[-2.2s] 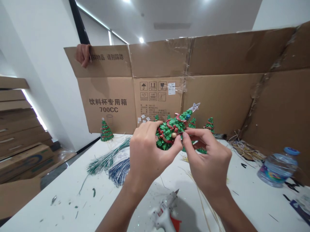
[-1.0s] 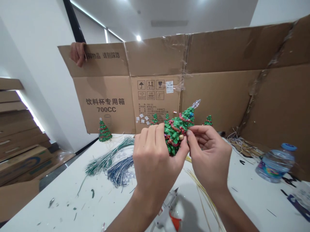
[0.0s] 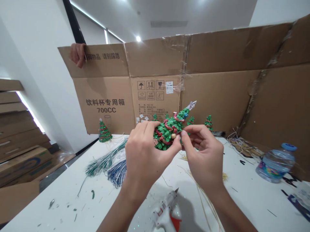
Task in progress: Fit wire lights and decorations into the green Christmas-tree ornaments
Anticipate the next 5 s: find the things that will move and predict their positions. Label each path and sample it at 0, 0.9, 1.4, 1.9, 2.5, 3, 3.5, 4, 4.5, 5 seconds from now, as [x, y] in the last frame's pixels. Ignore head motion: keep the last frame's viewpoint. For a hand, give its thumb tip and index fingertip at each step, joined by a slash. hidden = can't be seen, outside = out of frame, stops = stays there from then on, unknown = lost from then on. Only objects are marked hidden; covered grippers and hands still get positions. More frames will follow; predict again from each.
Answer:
right hand: [181, 132]/[182, 133] [184, 130]/[182, 131] [183, 131]/[183, 132] [185, 132]/[185, 132] [185, 132]/[188, 136] [184, 132]/[185, 132] [182, 134]/[181, 136] [181, 135]/[180, 138] [181, 136]/[178, 138] [182, 137]/[178, 136]

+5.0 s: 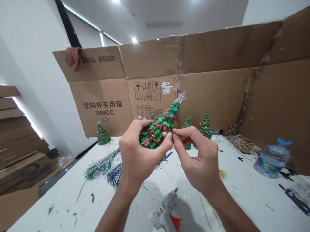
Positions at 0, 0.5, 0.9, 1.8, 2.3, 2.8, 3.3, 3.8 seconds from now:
right hand: [176, 138]/[172, 137] [176, 137]/[170, 133] [174, 139]/[170, 132] [174, 140]/[170, 131] [177, 137]/[174, 133] [180, 136]/[176, 135] [179, 137]/[174, 136] [179, 137]/[173, 134]

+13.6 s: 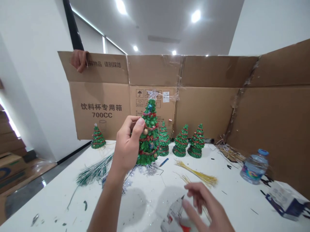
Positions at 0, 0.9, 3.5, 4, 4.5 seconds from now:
green Christmas tree ornament with clear star: [149, 134] [166, 136] [153, 135] [157, 139] [158, 139]
left hand: [142, 118]/[145, 126] [164, 126]/[163, 129] unknown
right hand: [186, 197]/[185, 191] [177, 134]/[171, 132] [165, 163]/[146, 150] [159, 158]/[145, 146] [162, 160]/[154, 142]

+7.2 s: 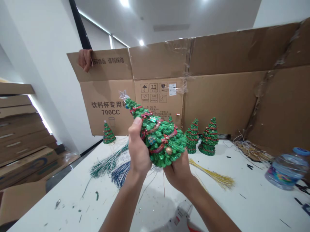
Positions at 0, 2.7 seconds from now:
green Christmas tree ornament with clear star: [156, 135] [168, 139]
left hand: [137, 114]/[150, 120] [147, 130]/[153, 125]
right hand: [163, 154]/[154, 145] [161, 153]/[155, 135]

